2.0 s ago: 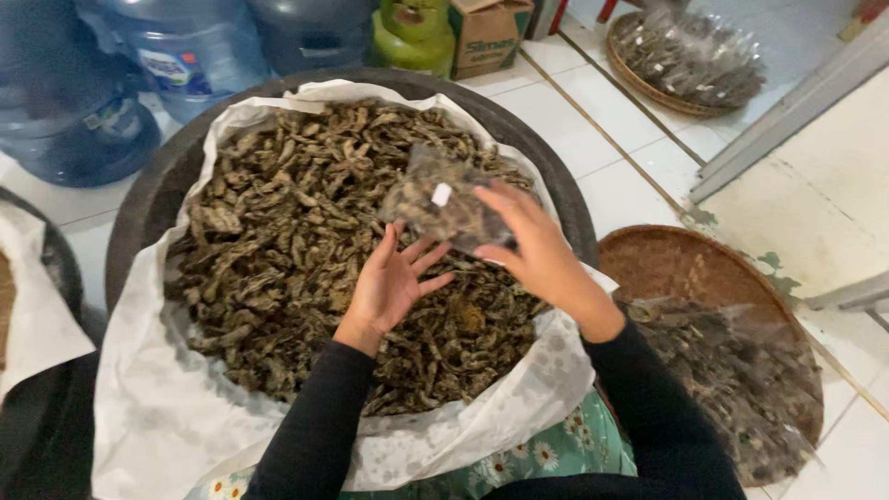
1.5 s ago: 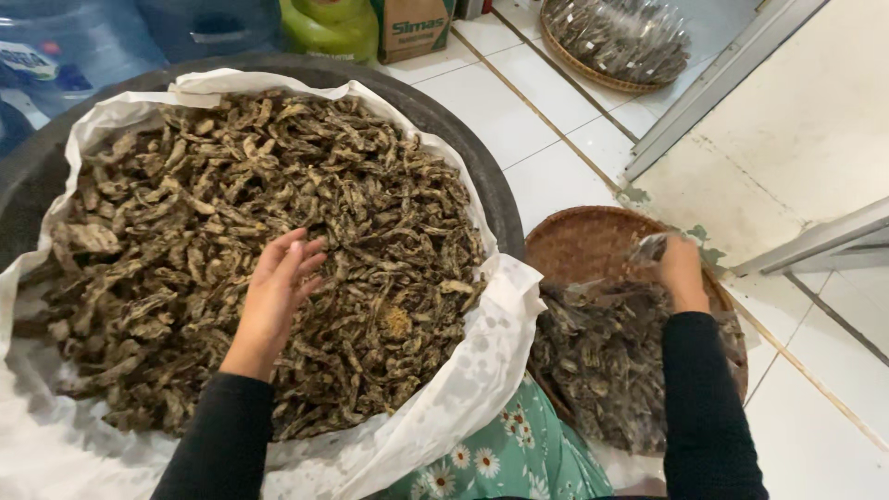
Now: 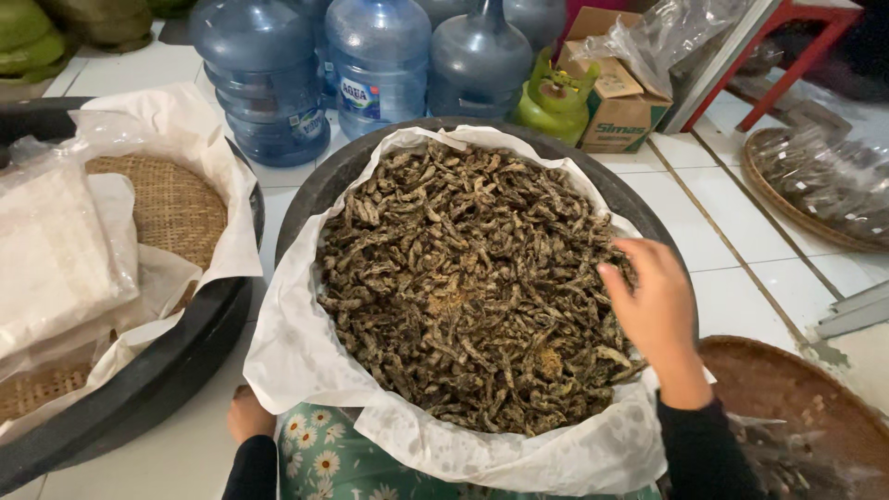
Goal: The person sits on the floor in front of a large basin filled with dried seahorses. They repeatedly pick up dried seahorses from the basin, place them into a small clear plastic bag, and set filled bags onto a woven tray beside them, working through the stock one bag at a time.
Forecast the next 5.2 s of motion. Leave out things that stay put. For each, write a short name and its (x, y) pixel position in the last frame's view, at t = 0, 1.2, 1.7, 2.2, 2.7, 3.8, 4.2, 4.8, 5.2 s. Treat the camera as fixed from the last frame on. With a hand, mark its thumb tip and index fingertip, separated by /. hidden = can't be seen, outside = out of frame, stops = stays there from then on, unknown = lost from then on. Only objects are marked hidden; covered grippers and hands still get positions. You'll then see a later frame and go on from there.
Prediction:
small clear plastic bag: hidden (265, 466) (141, 437) (372, 252) (411, 210) (473, 193) (549, 221) (470, 251) (344, 217)
left hand: (272, 370)/(259, 377) (266, 491)/(260, 457) (86, 445)/(63, 441) (373, 272)/(364, 282) (425, 219)/(427, 220) (504, 250)/(509, 213) (557, 297)/(577, 263) (455, 227)/(454, 189) (237, 243)/(258, 214)
right hand: (602, 267)/(619, 243) (500, 273)/(504, 258) (499, 275)/(502, 263) (501, 272)/(504, 263) (498, 261)/(495, 242) (516, 248)/(511, 217) (571, 223)/(559, 194) (463, 287)/(449, 252) (401, 308)/(367, 259)

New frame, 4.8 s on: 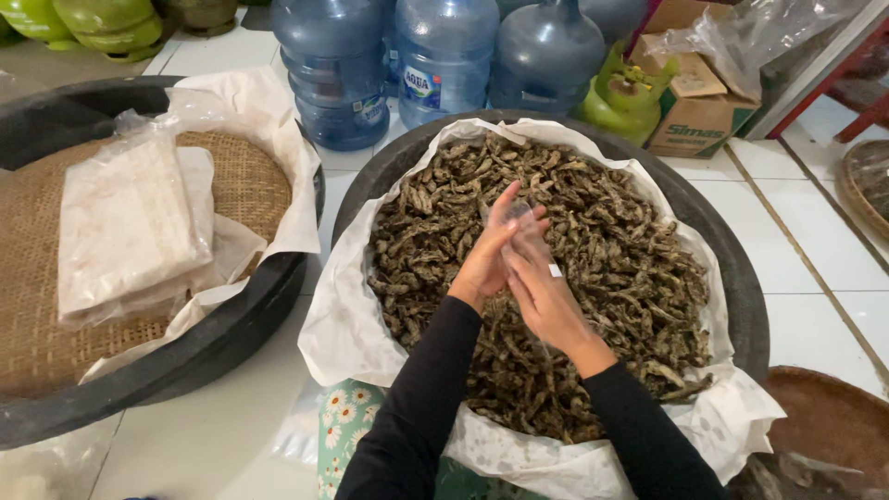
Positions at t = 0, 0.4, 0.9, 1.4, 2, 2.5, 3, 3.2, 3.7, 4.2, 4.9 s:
small clear plastic bag: (525, 247) (401, 203) (414, 202) (459, 195) (464, 201) (453, 194) (373, 187) (380, 183) (392, 180) (392, 180) (466, 190)
handful of dried seahorses: hidden hidden hidden (535, 201) (494, 147) (456, 181) (377, 191) (382, 188) (394, 185) (390, 186) hidden
left hand: (513, 222)/(514, 183) (301, 220)/(322, 194) (325, 211)/(354, 189) (371, 209)/(407, 202) (391, 221)/(433, 221) (382, 220)/(436, 200) (304, 230)/(353, 173) (303, 227)/(346, 177) (311, 222)/(351, 174) (310, 222)/(350, 175) (384, 215)/(422, 208)
right hand: (514, 283)/(504, 246) (448, 298)/(420, 247) (431, 266)/(414, 241) (517, 220)/(527, 193) (483, 169)/(483, 112) (478, 156)/(475, 143) (429, 259)/(425, 195) (395, 310)/(365, 254) (398, 321)/(377, 286) (403, 309)/(396, 290) (562, 214)/(563, 199)

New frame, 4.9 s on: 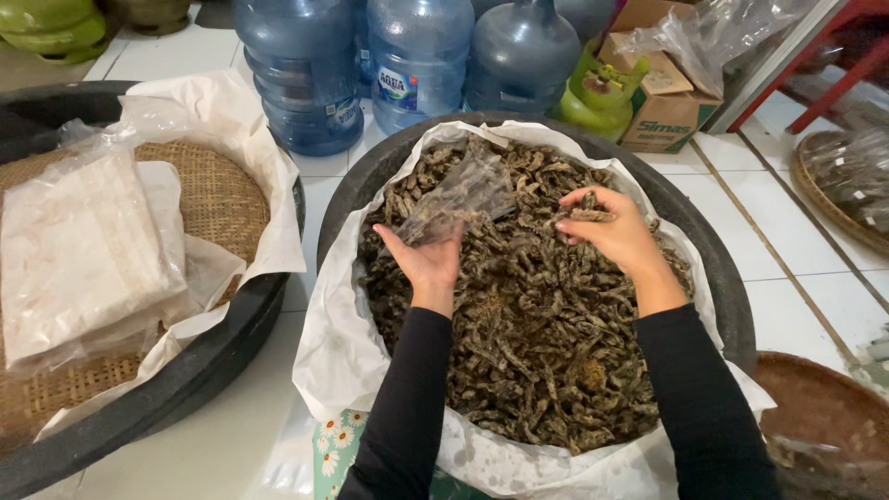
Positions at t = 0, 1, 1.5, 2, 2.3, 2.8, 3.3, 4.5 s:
small clear plastic bag: (458, 199) (488, 209) (479, 204) (472, 224) (459, 227) (470, 222) (465, 234) (466, 238)
handful of dried seahorses: (586, 211) (610, 170) (536, 174) hidden hidden hidden hidden hidden
left hand: (375, 228)/(411, 218) (402, 225)/(425, 233) (392, 245)/(435, 236) (410, 229)/(451, 210) (393, 211)/(424, 198) (415, 214)/(441, 202) (436, 212)/(448, 212) (417, 236)/(444, 241)
right hand: (561, 221)/(562, 206) (590, 186)/(595, 170) (538, 174)/(529, 155) (509, 231)/(490, 212) (520, 274)/(503, 261) (521, 257)/(503, 245) (519, 262)/(504, 223) (555, 251)/(550, 243)

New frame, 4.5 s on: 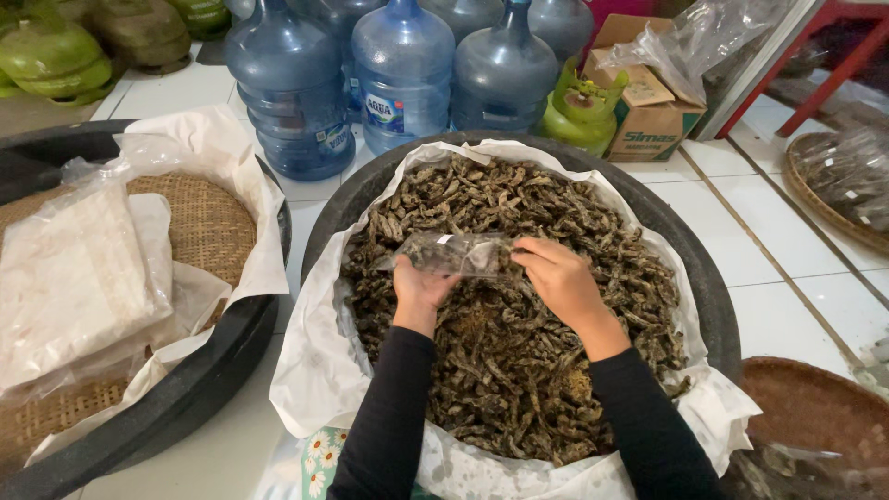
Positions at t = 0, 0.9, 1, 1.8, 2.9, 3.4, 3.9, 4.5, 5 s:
small clear plastic bag: (447, 254) (459, 251) (459, 252) (429, 248) (440, 253) (455, 251) (459, 252) (460, 243) (471, 251)
dried seahorse: hidden hidden hidden (497, 271) (509, 247) (478, 250) hidden hidden hidden
left hand: (398, 254)/(427, 258) (434, 234)/(449, 235) (434, 233)/(450, 233) (399, 241)/(416, 231) (405, 254)/(425, 237) (429, 253)/(452, 241) (431, 245)/(452, 234) (444, 241)/(459, 235) (447, 245)/(466, 236)
right hand: (521, 265)/(516, 258) (495, 282)/(485, 268) (500, 266)/(503, 256) (500, 288)/(496, 265) (531, 261)/(537, 240) (504, 274)/(506, 246) (515, 264)/(524, 245) (535, 253)/(532, 243) (573, 246)/(583, 238)

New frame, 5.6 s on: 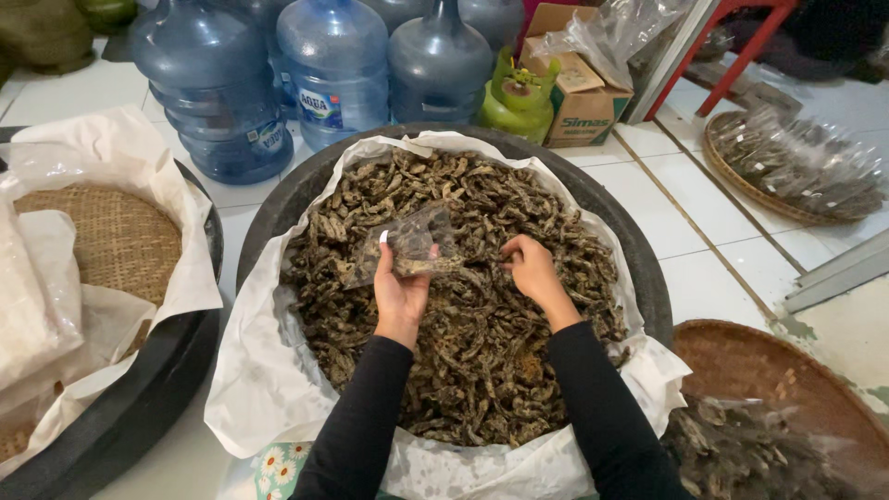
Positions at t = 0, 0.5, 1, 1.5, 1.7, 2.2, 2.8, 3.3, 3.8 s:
small clear plastic bag: (408, 243) (402, 246) (424, 249) (409, 250) (407, 248) (416, 252) (444, 247) (780, 322) (694, 382)
left hand: (379, 246)/(399, 233) (379, 246)/(399, 234) (407, 245)/(424, 237) (365, 244)/(390, 228) (352, 246)/(376, 228) (390, 239)/(409, 232) (429, 240)/(460, 234) (476, 270)/(474, 264) (474, 270)/(466, 262)
right hand: (511, 252)/(506, 250) (486, 250)/(487, 241) (469, 257)/(461, 243) (456, 284)/(448, 268) (472, 266)/(468, 255) (458, 263)/(452, 248) (467, 280)/(457, 242) (772, 342)/(798, 310) (675, 383)/(690, 370)

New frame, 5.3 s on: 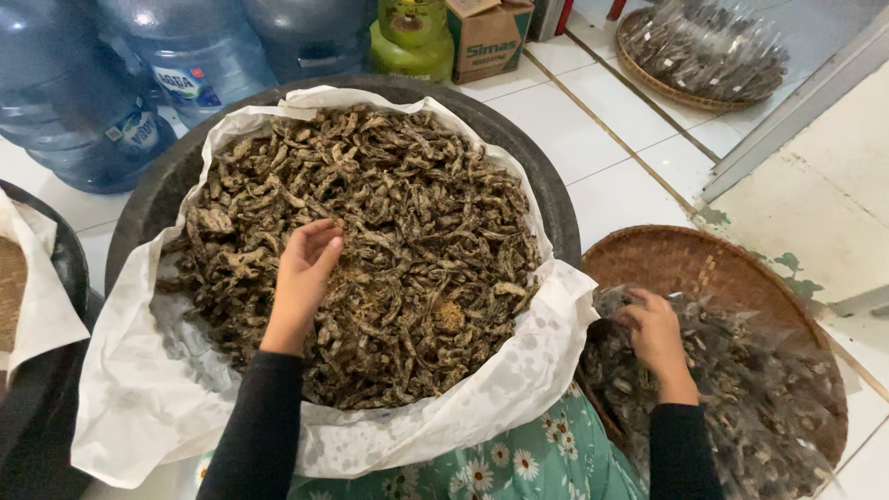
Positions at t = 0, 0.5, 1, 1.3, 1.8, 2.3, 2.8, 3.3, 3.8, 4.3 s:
small clear plastic bag: (621, 306) (618, 303) (627, 266) (610, 301) (616, 297) (629, 288) (623, 296) hidden hidden hidden
small clear plastic bag: hidden hidden hidden hidden hidden hidden hidden (86, 492) (241, 157) (318, 192)
left hand: (338, 240)/(330, 220) (58, 474)/(22, 481) (147, 445)/(124, 462) (169, 446)/(142, 458) (183, 381)/(152, 392) (184, 376)/(156, 387) (195, 394)/(173, 406) (97, 462)/(78, 482) (246, 178)/(213, 194) (361, 247)/(302, 212)
right hand: (626, 320)/(620, 313) (625, 320)/(635, 298) (641, 252)/(646, 252) (615, 292)/(619, 288) (613, 307)/(626, 297) (629, 288)/(643, 278) (646, 270)/(655, 273) (654, 258)/(670, 250) (353, 183)/(346, 157) (360, 221)/(347, 208)

